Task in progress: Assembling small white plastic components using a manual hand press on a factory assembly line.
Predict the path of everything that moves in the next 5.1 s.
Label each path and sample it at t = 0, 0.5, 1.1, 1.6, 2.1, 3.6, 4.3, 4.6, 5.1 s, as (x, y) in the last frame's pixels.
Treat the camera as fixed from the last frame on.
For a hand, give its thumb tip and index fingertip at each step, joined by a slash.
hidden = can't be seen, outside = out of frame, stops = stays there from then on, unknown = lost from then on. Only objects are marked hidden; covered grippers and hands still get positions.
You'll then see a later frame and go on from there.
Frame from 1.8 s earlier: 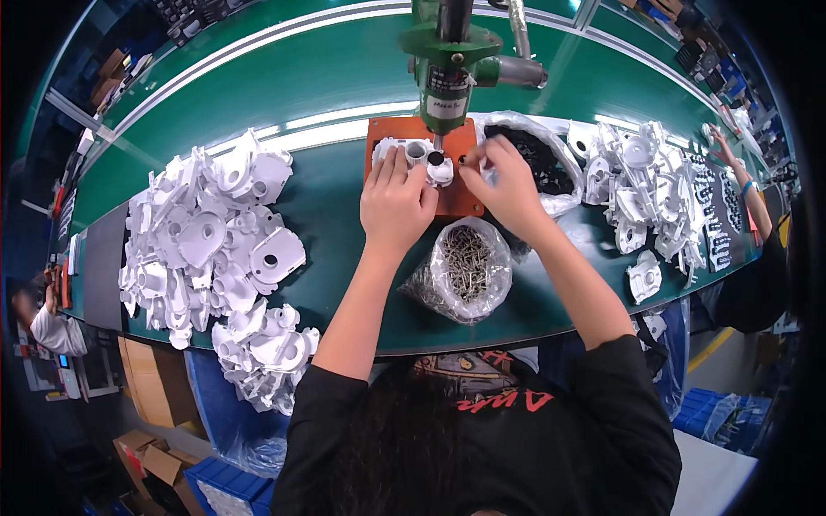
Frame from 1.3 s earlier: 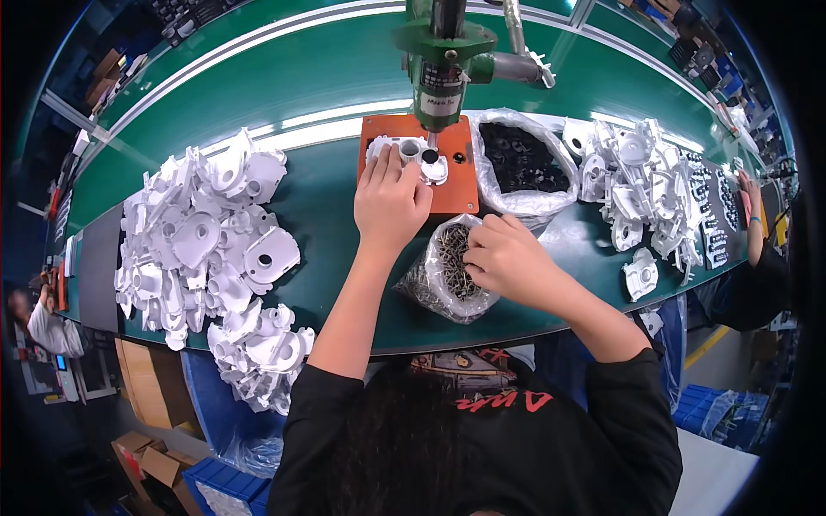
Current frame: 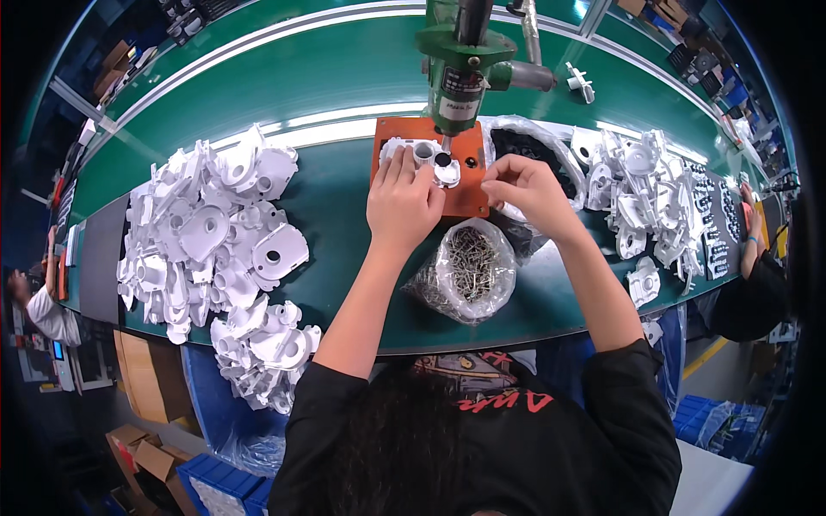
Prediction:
white plastic housing assembly: (421, 161) (420, 162) (421, 160) (422, 162) (421, 162) (418, 159) (416, 160) (401, 163) (436, 154)
metal press lever: (530, 28) (530, 28) (530, 28) (530, 28) (530, 28) (530, 28) (551, 29) (518, 26) (574, 179)
small metal pin: (485, 184) (475, 179) (472, 189) hidden hidden (448, 151) hidden hidden hidden
right hand: (484, 184)/(485, 180) (478, 176)/(477, 167) (480, 200)/(476, 185) (481, 187)/(480, 181) (487, 194)/(485, 185) (447, 148)/(455, 148) outside outside (533, 363)/(552, 338)

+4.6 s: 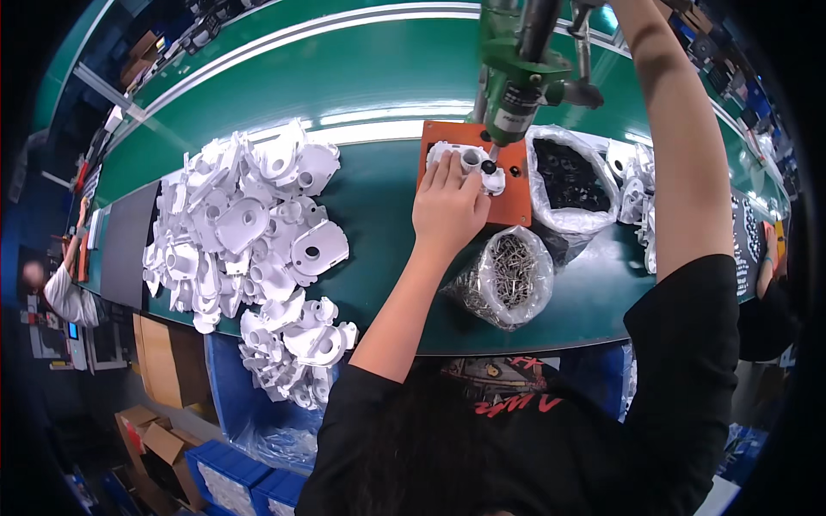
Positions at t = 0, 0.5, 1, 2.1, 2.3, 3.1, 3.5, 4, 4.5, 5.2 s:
white plastic housing assembly: (467, 168) (504, 165) (506, 169) (432, 108) (404, 94) (416, 67) stops
metal press lever: (582, 39) (637, 209) (656, 58) (608, 48) stops
white housing half with tube socket: hidden hidden hidden hidden hidden (345, 280) (341, 250) (494, 301) (476, 310) (494, 242)
white cover plate with pegs: hidden hidden hidden (659, 285) (656, 286) (658, 292) (669, 306) (508, 305) (481, 312) (491, 259)
small round black cap: (488, 166) (488, 166) (488, 166) (419, 89) hidden hidden hidden hidden hidden hidden
left hand: (476, 188)/(470, 175) (494, 186)/(493, 170) (485, 180)/(482, 159) (418, 115)/(390, 82) (374, 120)/(349, 86) (362, 297)/(354, 264) (330, 257)/(328, 233) (463, 260)/(489, 271) (496, 255)/(489, 245) (495, 268)/(476, 247)
right hand: outside (570, 379)/(590, 358) unknown

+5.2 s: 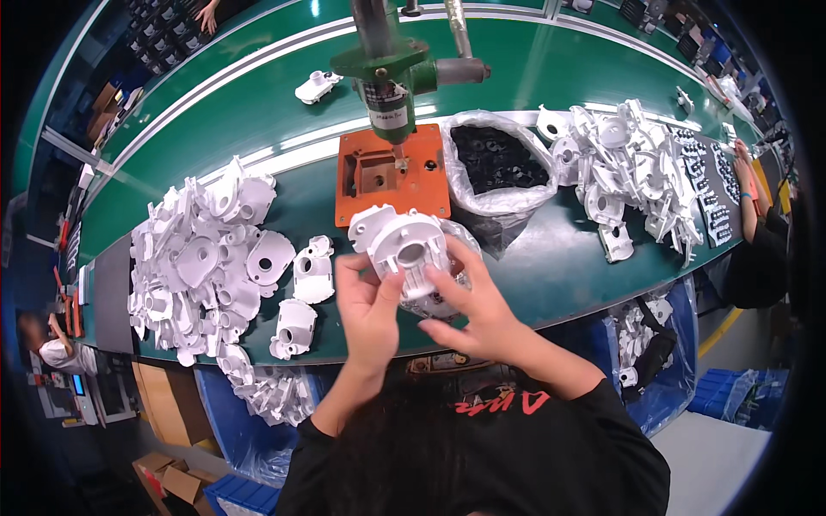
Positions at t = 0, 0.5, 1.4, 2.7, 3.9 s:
white housing half with tube socket: (385, 240) (381, 168) (370, 174) (365, 175) (359, 174)
white cover plate with pegs: (413, 258) (394, 179) (386, 185) (385, 184) (379, 184)
left hand: (391, 264)/(372, 249) (364, 184)/(369, 170) (389, 190)/(382, 187) (392, 192)/(386, 182) (395, 192)/(388, 182)
right hand: (425, 323)/(421, 262) (499, 173)/(498, 164) (407, 168)/(407, 161) (439, 268)/(445, 259) (418, 161)/(413, 156)

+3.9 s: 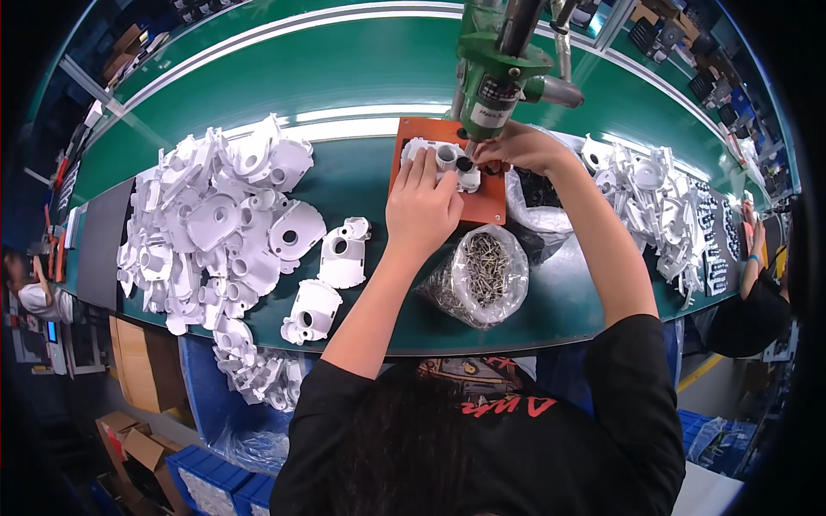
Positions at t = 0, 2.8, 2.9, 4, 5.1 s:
white housing half with tube socket: (443, 163) (422, 160) (411, 148) (499, 24) (499, 24)
white cover plate with pegs: (461, 178) (433, 174) (422, 164) (398, 38) hidden
white housing half with tube socket: (311, 311) (311, 311) (311, 311) (421, 303) (449, 217)
white cover plate with pegs: (634, 277) (634, 277) (633, 279) (475, 316) (475, 242)
left hand: (449, 187)/(445, 176) (435, 160)/(413, 122) (425, 146)/(400, 111) (416, 270)/(434, 287) (447, 248)/(432, 231)
right hand: (477, 162)/(471, 155) (631, 245)/(636, 228) (630, 263)/(639, 246) (473, 346)/(508, 289) (511, 225)/(527, 176)

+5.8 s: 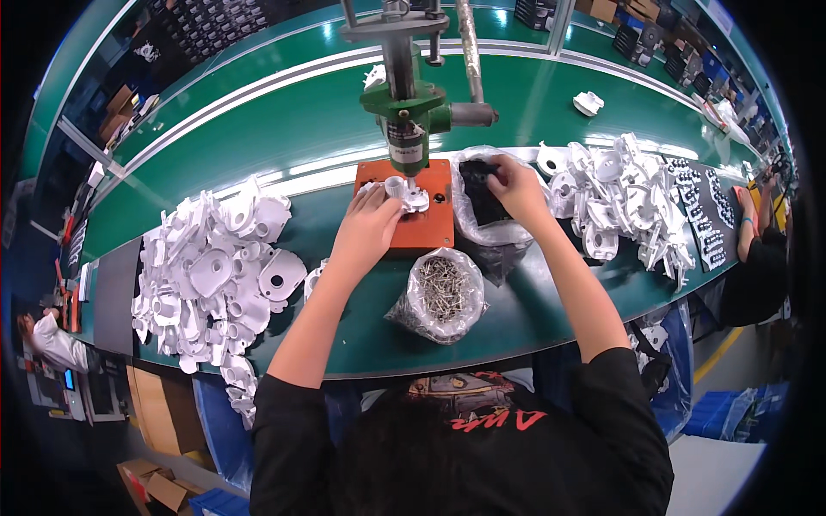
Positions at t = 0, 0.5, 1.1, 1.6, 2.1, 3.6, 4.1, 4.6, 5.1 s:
metal press lever: (469, 49) (469, 49) (469, 49) (469, 49) (469, 49) (469, 49) (469, 49) (509, 181) (484, 185)
white housing half with tube socket: (394, 193) (392, 198) (390, 198) (391, 199) (390, 198) (388, 198) (376, 201) stops
white cover plate with pegs: (409, 203) (408, 209) (403, 209) (407, 210) (407, 209) (402, 209) (389, 211) (400, 210) (397, 211)
left hand: (398, 215)/(393, 208) (397, 218)/(390, 214) (395, 217)/(389, 213) (395, 217)/(389, 214) (396, 217)/(390, 214) (398, 216)/(391, 214) (394, 219)/(388, 216) (395, 220)/(389, 214) (398, 215)/(382, 184)
right hand: (487, 180)/(490, 167) (421, 192)/(419, 184) (424, 217)/(419, 205) (434, 298)/(434, 290) (434, 291)/(434, 283) (419, 191)/(427, 193) (441, 74)/(438, 77) (579, 291)/(592, 265) (505, 374)/(542, 335)

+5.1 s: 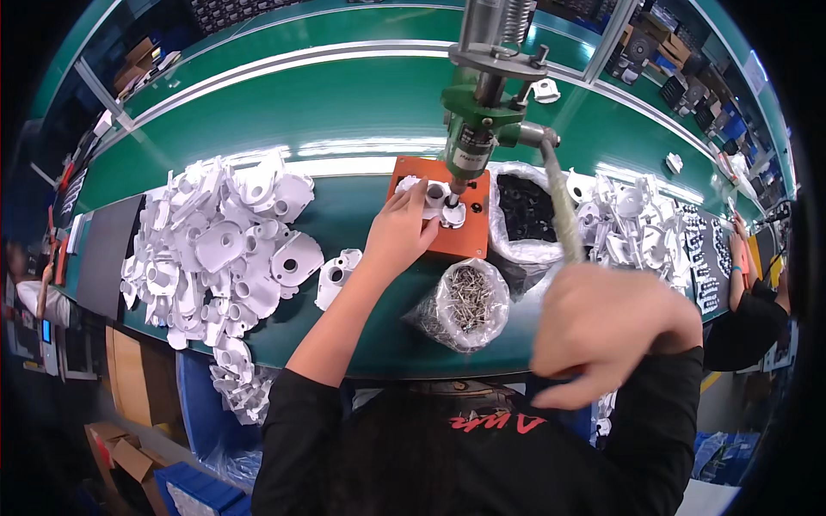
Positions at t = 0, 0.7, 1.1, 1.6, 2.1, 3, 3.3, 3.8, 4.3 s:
metal press lever: (563, 213) (630, 115) (558, 78) stops
white housing half with tube socket: (432, 199) (449, 195) (425, 190) (401, 209) (388, 205) (364, 125) (367, 85) stops
white cover plate with pegs: (449, 213) (462, 212) (416, 210) (405, 238) (386, 230) (366, 137) (366, 90) stops
white housing half with tube socket: (336, 279) (336, 279) (336, 279) (336, 279) (336, 279) (336, 279) (336, 279) (402, 270) (485, 301)
white cover plate with pegs: hidden hidden hidden hidden (605, 215) (602, 225) (621, 240) (590, 252) (507, 308)
small round black cap: (452, 201) (452, 201) (417, 178) hidden hidden hidden hidden hidden hidden
left hand: (440, 215)/(430, 181) (447, 202)/(439, 173) (412, 196)/(410, 172) (366, 202)/(419, 197) (357, 203)/(408, 196) (344, 147)/(334, 137) (346, 216)/(329, 194) (388, 269)/(389, 247) (480, 302)/(485, 273)
right hand: (555, 396)/(589, 364) (694, 91)/(641, 73) (588, 148)/(579, 130) (587, 229)/(584, 206) (600, 219)/(604, 201) (590, 240)/(608, 207) (610, 230)/(636, 212) (588, 257)/(616, 201) (500, 324)/(512, 247)

